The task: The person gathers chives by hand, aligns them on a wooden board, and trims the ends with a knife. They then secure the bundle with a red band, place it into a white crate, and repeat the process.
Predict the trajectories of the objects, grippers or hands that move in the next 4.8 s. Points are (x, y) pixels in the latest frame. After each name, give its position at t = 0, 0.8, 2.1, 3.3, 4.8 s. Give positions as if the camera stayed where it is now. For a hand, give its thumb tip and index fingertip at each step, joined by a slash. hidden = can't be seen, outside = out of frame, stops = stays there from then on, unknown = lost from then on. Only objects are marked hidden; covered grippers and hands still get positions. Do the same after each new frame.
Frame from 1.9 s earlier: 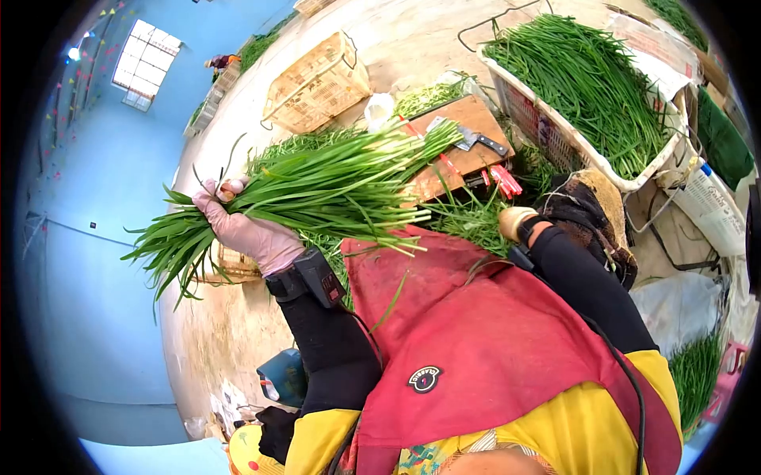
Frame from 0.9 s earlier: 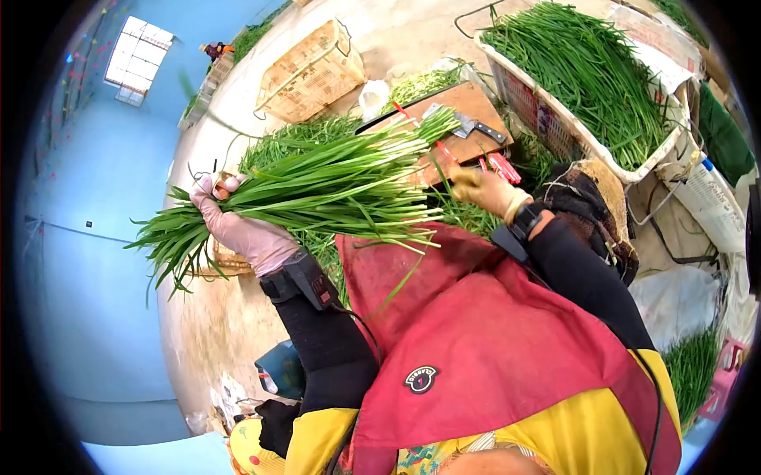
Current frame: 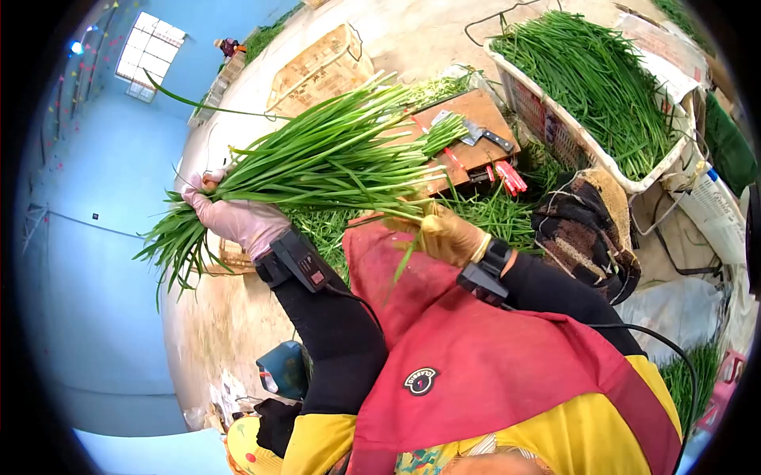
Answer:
large bunch of green chives: (289, 170) (294, 175) (319, 173) (312, 185) (385, 282)
left hand: (187, 181)/(200, 176) (191, 184)/(209, 182) (219, 168)/(240, 162) (215, 173)/(235, 169) (364, 332)/(369, 320)
right hand: (427, 218)/(397, 188) (469, 198)/(459, 198) (429, 176)/(417, 176) (487, 221)/(487, 204) (449, 202)/(457, 202)

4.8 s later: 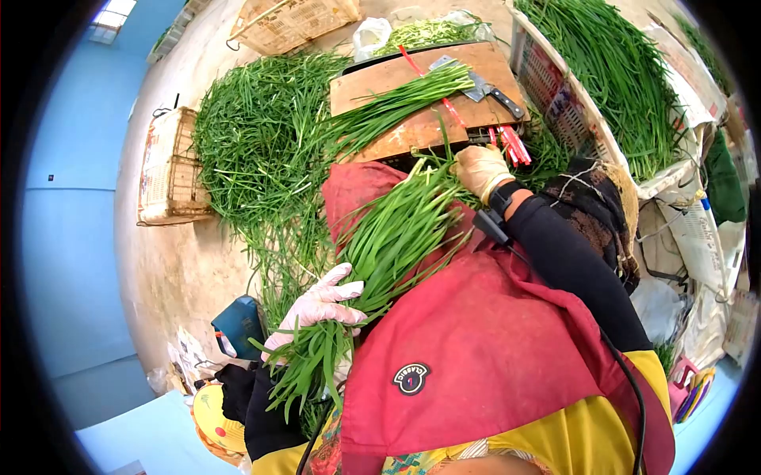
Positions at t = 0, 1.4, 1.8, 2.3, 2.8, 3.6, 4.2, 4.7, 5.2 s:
large bunch of green chives: (375, 261) (373, 259) (376, 264) (372, 266) (371, 267) (368, 264) (360, 267) (357, 268) (330, 184)
left hand: (348, 323)/(356, 312) (351, 323)/(354, 304) (361, 329)/(363, 320) (342, 325)/(343, 310) (347, 325)/(348, 310) (322, 308)/(325, 285) (309, 308)/(311, 294) (300, 304)/(305, 288) (298, 169)/(309, 141)
right hand: (452, 165)/(460, 165) (525, 163)/(520, 150) (458, 194)/(453, 170) (467, 190)/(465, 189) (441, 237)/(430, 246) (453, 237)/(453, 221) (458, 238)/(456, 229) (492, 190)/(491, 194) (472, 199)/(449, 228)

